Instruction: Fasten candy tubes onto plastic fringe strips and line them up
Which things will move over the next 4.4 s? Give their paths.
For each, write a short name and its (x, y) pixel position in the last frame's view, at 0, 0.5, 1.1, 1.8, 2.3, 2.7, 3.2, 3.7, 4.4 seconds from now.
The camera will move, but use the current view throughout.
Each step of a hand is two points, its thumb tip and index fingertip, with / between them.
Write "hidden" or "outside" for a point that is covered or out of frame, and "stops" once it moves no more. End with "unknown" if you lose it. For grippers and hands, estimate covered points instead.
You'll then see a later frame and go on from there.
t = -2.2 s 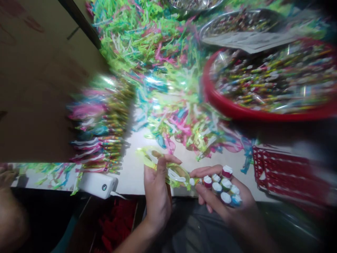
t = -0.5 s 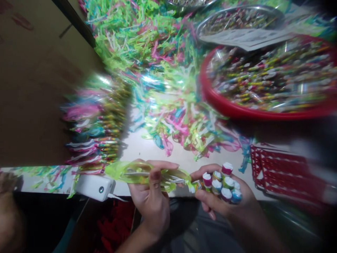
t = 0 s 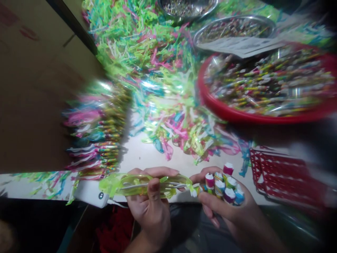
bunch of candy tubes: (223, 186) (224, 188) (227, 187) (229, 190) (240, 188) (232, 177) (230, 191) (228, 195) (222, 194)
yellow-green plastic toy glasses: (147, 186) (148, 192) (146, 197) (130, 221) (139, 188) (128, 170) hidden hidden hidden
yellow-green plastic toy glasses: hidden hidden hidden hidden (183, 182) (172, 166) (166, 179) (165, 181) (167, 183)
left hand: (154, 175)/(151, 180) (156, 182)/(151, 185) (157, 187)/(150, 186) (156, 217)/(153, 208) (121, 188)/(147, 176) (135, 172)/(142, 167) (175, 186)/(189, 178) (180, 188)/(187, 178) (185, 190)/(189, 182)
right hand: (192, 191)/(195, 179) (192, 196)/(195, 182) (196, 193)/(202, 181) (197, 198)/(202, 185) (203, 180)/(206, 174) (206, 171)/(213, 164) (207, 183)/(206, 173) (214, 192)/(207, 181) (212, 198)/(205, 188)

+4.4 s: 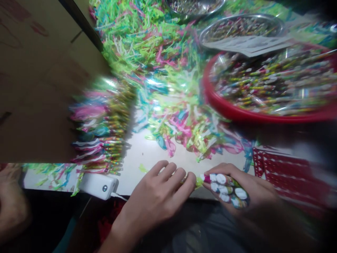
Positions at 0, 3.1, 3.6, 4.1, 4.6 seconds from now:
bunch of candy tubes: (224, 188) hidden hidden (218, 172) (216, 173)
yellow-green plastic toy glasses: hidden (128, 165) (92, 138) hidden hidden
yellow-green plastic toy glasses: (171, 176) (134, 165) (93, 138) hidden hidden
left hand: (189, 183)/(192, 177) (128, 165)/(138, 161) (92, 142)/(104, 136) (111, 140)/(116, 132) (173, 134)/(167, 116)

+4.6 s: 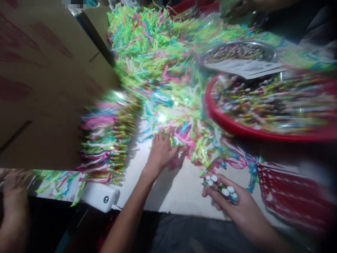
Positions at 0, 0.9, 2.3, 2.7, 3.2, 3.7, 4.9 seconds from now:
bunch of candy tubes: (221, 189) (227, 186) (238, 203) (236, 210) (243, 183) (238, 190) hidden
green plastic toy glasses: hidden (191, 181) (168, 198) (167, 198) (192, 164) (178, 163) hidden
yellow-green plastic toy glasses: hidden (177, 163) (166, 185) (165, 189) (187, 184) (172, 186) (173, 204)
left hand: (177, 145)/(172, 128) (191, 178)/(190, 165) (205, 201)/(188, 195) (199, 202)/(189, 200) (196, 194)/(203, 192) (206, 196)/(187, 183) (209, 200)/(194, 205)
right hand: (205, 185)/(204, 181) (208, 179)/(210, 169) (212, 200)/(215, 193) (211, 207)/(212, 198) (221, 176)/(218, 175) (214, 182)/(221, 181) unknown

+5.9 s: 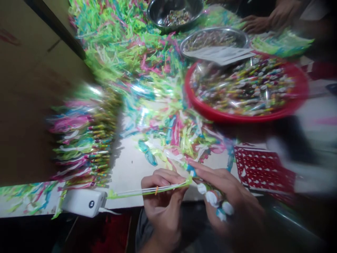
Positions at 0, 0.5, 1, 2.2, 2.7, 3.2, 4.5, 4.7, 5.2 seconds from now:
bunch of candy tubes: (215, 200) (218, 195) (212, 198) hidden hidden (198, 171) (218, 187) (217, 190) (206, 186)
green plastic toy glasses: (166, 155) (167, 162) (169, 160) (110, 124) (72, 84) hidden hidden hidden hidden
yellow-green plastic toy glasses: (152, 190) (154, 189) (154, 191) (109, 126) (71, 86) hidden hidden hidden hidden
blue plastic toy glasses: (147, 153) (147, 153) (147, 153) (147, 153) (147, 153) (147, 149) (153, 183) (152, 184) (143, 196)
left hand: (183, 180)/(169, 187) (186, 182)/(172, 188) (183, 182)/(169, 189) (117, 127)/(122, 120) (82, 80)/(82, 86) (140, 155)/(150, 147) (173, 187)/(179, 178) (171, 189)/(179, 179) (155, 199)/(159, 196)
right hand: (211, 190)/(199, 177) (205, 184)/(197, 176) (206, 191)/(195, 179) unknown

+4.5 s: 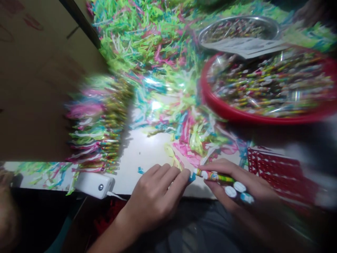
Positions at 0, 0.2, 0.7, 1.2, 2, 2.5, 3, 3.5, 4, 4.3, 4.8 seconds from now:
bunch of candy tubes: (232, 187) (231, 189) (216, 184) (201, 178) (226, 187) (219, 195) (226, 177) (219, 178) (187, 169) (189, 171) (204, 177)
blue plastic toy glasses: (166, 174) (165, 175) (154, 187) (160, 185) (159, 180) (157, 183) (155, 174) (169, 185) (152, 195) (157, 195) (157, 182)
green plastic toy glasses: hidden hidden (162, 177) (165, 173) (159, 166) (159, 171) (173, 162) (183, 179) (162, 193) (164, 194) (162, 179)
yellow-green plastic toy glasses: (173, 155) (173, 155) (173, 155) (173, 155) (173, 155) (173, 155) (173, 155) (173, 155) (173, 155) (170, 160) (154, 165)
left hand: (183, 181)/(189, 173) (180, 182)/(188, 173) (161, 190)/(166, 188) (165, 182)/(162, 185) (159, 163)/(156, 160) (163, 170)/(156, 166) (147, 159)/(152, 162) (177, 191)/(189, 183) (163, 171)/(159, 172) (163, 164)/(161, 164) (171, 169)/(166, 169)
right hand: (210, 178)/(203, 171) (212, 179)/(201, 172) (195, 178)/(194, 182) (185, 174)/(184, 169) (200, 174)/(196, 170) (201, 179)/(198, 170) (203, 167)/(203, 167) (200, 176)/(197, 174) (186, 170)/(184, 163) (182, 170)/(182, 169) (189, 179)/(185, 157)

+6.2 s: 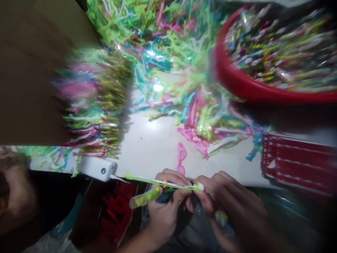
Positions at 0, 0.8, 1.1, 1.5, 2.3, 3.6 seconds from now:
bunch of candy tubes: (216, 207) (206, 165) (192, 163) (211, 168) (200, 202) (232, 177)
blue plastic toy glasses: (164, 196) (156, 204) (151, 208) (142, 205) (114, 205) (156, 177)
green plastic toy glasses: (166, 190) (160, 198) (157, 201) (143, 197) (119, 199) (162, 169)
yellow-green plastic toy glasses: (162, 183) (154, 187) (151, 192) (141, 191) (115, 192) hidden
pink plastic toy glasses: (181, 160) (181, 160) (182, 168) (194, 151) (179, 174) (151, 175)
left hand: (184, 187)/(179, 188) (170, 199)/(170, 195) (167, 201)/(166, 202) (156, 198)/(156, 201) (121, 192)/(129, 195) (182, 168)/(169, 169)
right hand: (206, 194)/(197, 194) (196, 162)/(186, 151) (199, 159)/(179, 153) (207, 170)/(205, 157) (194, 197)/(180, 179) (207, 166)/(192, 159)

